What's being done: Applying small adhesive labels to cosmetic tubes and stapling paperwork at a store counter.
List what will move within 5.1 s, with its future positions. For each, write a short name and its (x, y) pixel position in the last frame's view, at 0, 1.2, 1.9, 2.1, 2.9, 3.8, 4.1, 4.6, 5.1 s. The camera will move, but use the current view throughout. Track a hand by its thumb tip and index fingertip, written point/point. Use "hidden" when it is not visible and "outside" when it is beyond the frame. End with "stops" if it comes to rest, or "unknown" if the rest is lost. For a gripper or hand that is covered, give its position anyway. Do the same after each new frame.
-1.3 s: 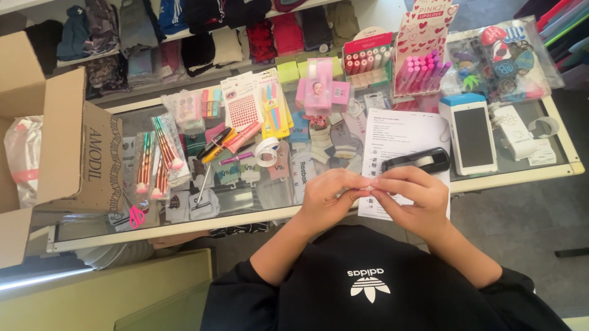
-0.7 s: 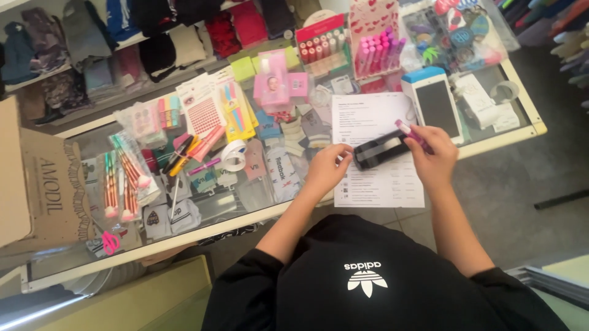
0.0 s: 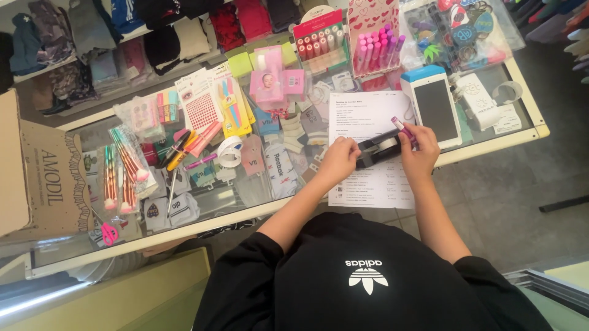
pink-purple lip gloss tube: (405, 131) (404, 129) (403, 127) (402, 127) (321, 166) (250, 185) (235, 192) (223, 202) (227, 205)
left hand: (359, 153)/(357, 154) (347, 161)/(331, 150) (347, 164)/(331, 154) (345, 164)/(333, 155) (301, 170)/(292, 159) (234, 186)/(227, 177) (218, 191)/(212, 185) (201, 210)/(187, 177) (206, 211)/(199, 180)
right hand: (402, 130)/(405, 123) (401, 128)/(407, 125) (400, 128)/(406, 126) (399, 128)/(405, 126) (317, 168)/(314, 159) (249, 185)/(246, 178) (235, 188)/(232, 186) (219, 199)/(216, 197) (221, 203)/(221, 199)

